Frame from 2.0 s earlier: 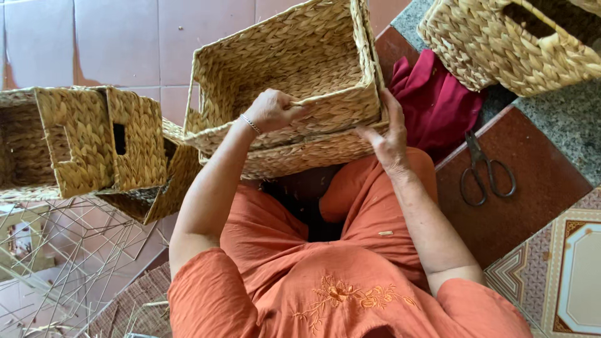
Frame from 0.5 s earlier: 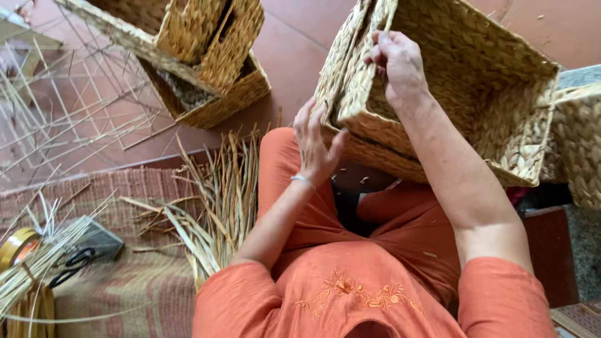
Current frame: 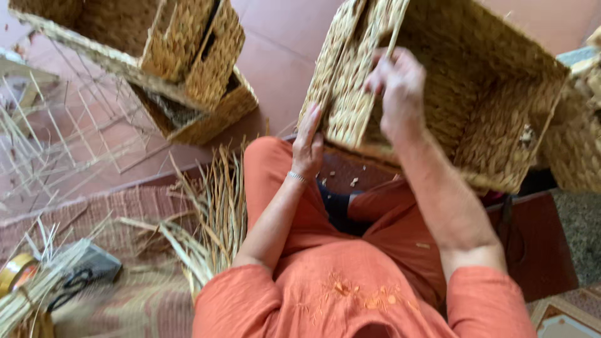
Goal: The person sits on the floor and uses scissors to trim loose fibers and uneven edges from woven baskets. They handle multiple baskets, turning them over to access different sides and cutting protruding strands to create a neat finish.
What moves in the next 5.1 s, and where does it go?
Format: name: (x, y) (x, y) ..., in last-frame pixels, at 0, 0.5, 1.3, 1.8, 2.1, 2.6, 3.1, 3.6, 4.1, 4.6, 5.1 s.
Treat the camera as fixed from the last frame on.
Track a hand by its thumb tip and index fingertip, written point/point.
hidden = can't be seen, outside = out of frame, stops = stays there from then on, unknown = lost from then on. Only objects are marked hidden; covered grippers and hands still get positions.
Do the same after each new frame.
smaller woven rectangular basket: (446, 94) (449, 96) (422, 100) (412, 99) (403, 117) (395, 131) (410, 125) (415, 115) (398, 98) (379, 61) (379, 70)
larger woven rectangular basket: (329, 80) (331, 39) (436, 27) (452, 14) (437, 45) (426, 65) (430, 56) (439, 46) (444, 16) (499, 55) (499, 55)
left hand: (316, 134)/(318, 110) (309, 119)/(304, 90) (329, 63)/(321, 28) (313, 69)/(297, 42) (294, 98)/(297, 65) (472, 131)/(503, 99) (486, 101)/(503, 71) (473, 94)/(500, 57) outside (302, 113)/(308, 107) (316, 104)/(323, 99)
right hand: (382, 59)/(375, 56) (325, 105)/(329, 82) (365, 97)/(371, 78) (502, 64)/(492, 62) (452, 112)/(461, 96) (444, 139)/(445, 123) (430, 147)/(432, 134) (432, 148)/(430, 133) (392, 153)/(395, 142) (383, 100)/(369, 90) (442, 104)/(426, 89)

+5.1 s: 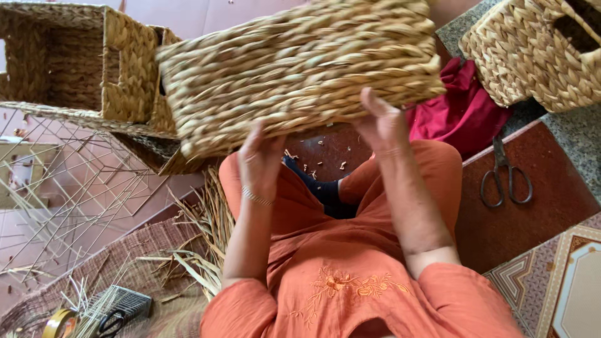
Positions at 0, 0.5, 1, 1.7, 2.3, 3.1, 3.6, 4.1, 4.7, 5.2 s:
smaller woven rectangular basket: (300, 75) (379, 87) (383, 94) (378, 91) stops
large dark iron scissors: (503, 173) (503, 173) (508, 188) (528, 197) (440, 171) (442, 157) (444, 157) (441, 156) (463, 169) (460, 157)
left hand: (255, 124)/(261, 117) (328, 121)/(333, 116) (333, 118)/(340, 116) (364, 148)/(372, 148) (380, 144)/(379, 146) (381, 143)/(380, 143) (380, 143)/(379, 143) (382, 142)/(380, 143) (387, 167)/(387, 174) (397, 135)/(404, 124)
right hand: (371, 88)/(356, 77) (444, 140)/(426, 134) (504, 211)/(510, 202) (511, 197)/(535, 191) (436, 181)/(427, 167) (435, 165)/(427, 157) (432, 162)/(427, 159) (429, 161)/(423, 160) (457, 180)/(443, 163) (437, 182)/(462, 140)

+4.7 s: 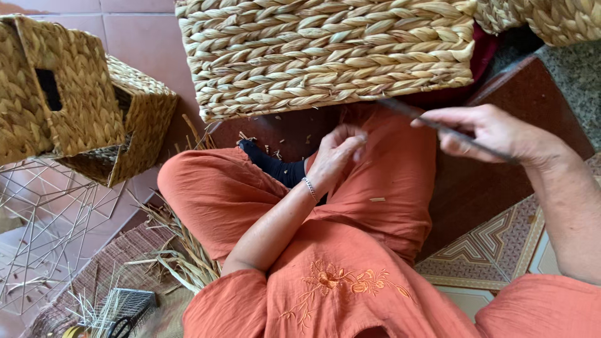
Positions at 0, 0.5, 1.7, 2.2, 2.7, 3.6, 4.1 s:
smaller woven rectangular basket: (327, 54) (325, 53) (330, 53) (330, 49) (336, 51) (339, 45) (339, 45)
large dark iron scissors: (443, 130) (437, 119) (443, 123) (444, 121) (445, 118) (434, 113) (438, 88)
left hand: (360, 137)/(362, 145) (362, 107)/(367, 93) (376, 94)/(375, 86) (376, 86)/(375, 82) (369, 104)/(376, 90) (369, 114)/(371, 107) (325, 74)/(326, 68)
right hand: (437, 145)/(420, 123) (415, 149)/(438, 98) (423, 150)/(447, 106) (428, 147)/(453, 103) (427, 145)/(454, 101) (418, 139)/(443, 97) (422, 123)/(447, 71)

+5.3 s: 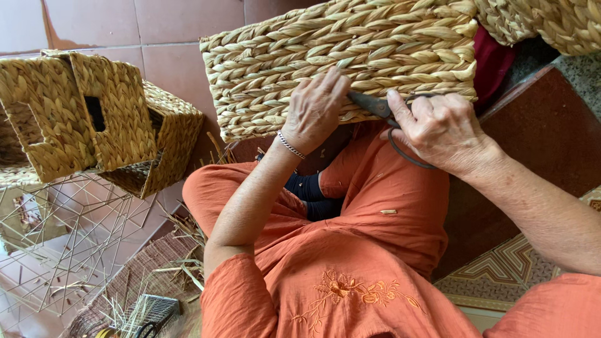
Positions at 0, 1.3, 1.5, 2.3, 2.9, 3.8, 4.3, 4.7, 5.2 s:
large dark iron scissors: (394, 111) (426, 91) (430, 90) (375, 103) (347, 109) (347, 68) (297, 56) (279, 62) (363, 31)
left hand: (336, 94)/(344, 82) (320, 55)/(321, 53) (269, 83)/(268, 81) (309, 100)/(303, 97) (301, 102)/(296, 100) (235, 67)/(225, 56) (233, 41)/(231, 43) (238, 41)/(235, 44) (176, 92)/(177, 97)
right hand: (394, 137)/(395, 94) (415, 122)/(432, 72) (419, 123)/(435, 73) (381, 133)/(373, 87) (353, 136)/(342, 92) (344, 99)/(344, 54) (301, 87)/(295, 42) (279, 92)/(275, 44) (342, 54)/(359, 13)

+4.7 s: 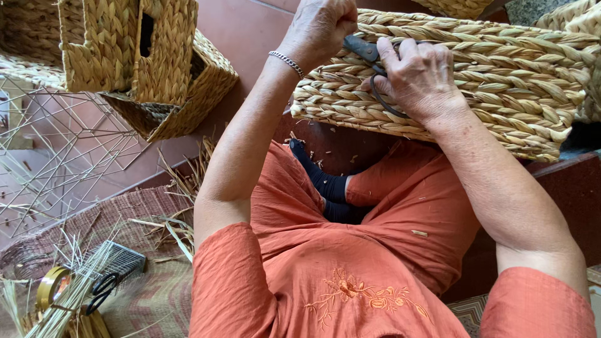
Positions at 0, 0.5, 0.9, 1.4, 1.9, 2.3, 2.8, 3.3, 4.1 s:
smaller woven rectangular basket: (441, 80) (437, 82) (428, 90) (427, 86) (433, 84) (434, 84) (429, 86) stops
large dark iron scissors: (380, 58) (483, 63) (439, 89) (343, 123) (339, 124) (342, 126) (375, 155) (374, 152) (347, 149)
left hand: (352, 21)/(349, 23) (270, 44)/(268, 49) (305, 117)/(300, 109) (295, 113)/(290, 104) (298, 114)/(301, 103) (300, 114)/(303, 104) (310, 121)/(314, 125) (312, 125)/(316, 128) (310, 126)/(313, 129)
right hand: (364, 86)/(386, 40) (455, 75)/(484, 44) (422, 114)/(449, 79) (341, 149)/(340, 106) (327, 146)/(338, 105) (330, 144)/(346, 104) (374, 163)/(364, 158) (353, 152)/(354, 156) (334, 142)/(333, 159)

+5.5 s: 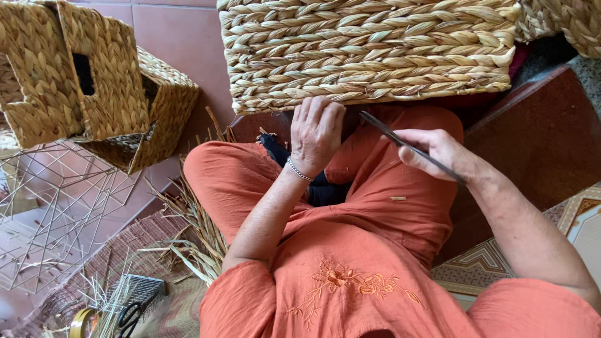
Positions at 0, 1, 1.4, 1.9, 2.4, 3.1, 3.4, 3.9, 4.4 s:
smaller woven rectangular basket: (368, 49) (373, 46) (376, 45) (376, 43) (382, 50) (384, 50) (386, 47) (360, 58) (374, 79)
large dark iron scissors: (409, 147) (482, 130) (530, 79) (498, 107) (435, 112) (428, 110) (442, 115) (552, 76) (524, 107)
left hand: (342, 109)/(339, 105) (356, 93)/(354, 80) (355, 95)/(356, 83) (370, 93)/(359, 87) (367, 94)/(370, 84) (369, 102)/(382, 84) (361, 122)/(365, 115) (243, 50)/(204, 32) (254, 91)/(245, 84)
right hand: (400, 154)/(389, 137) (469, 133)/(458, 115) (503, 84)/(516, 73) (469, 104)/(499, 85) (421, 137)/(435, 93) (432, 113)/(433, 87) (424, 133)/(449, 90) (534, 68)/(546, 53) (501, 107)/(519, 90)

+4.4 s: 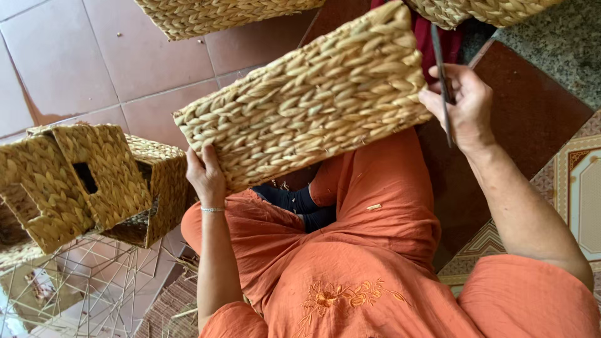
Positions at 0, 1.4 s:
smaller woven rectangular basket: (305, 101) (318, 112)
large dark iron scissors: (443, 86) (457, 88)
left hand: (207, 144)/(203, 138) (181, 147)/(183, 130)
right hand: (424, 92)/(434, 72) (431, 34)/(425, 25)

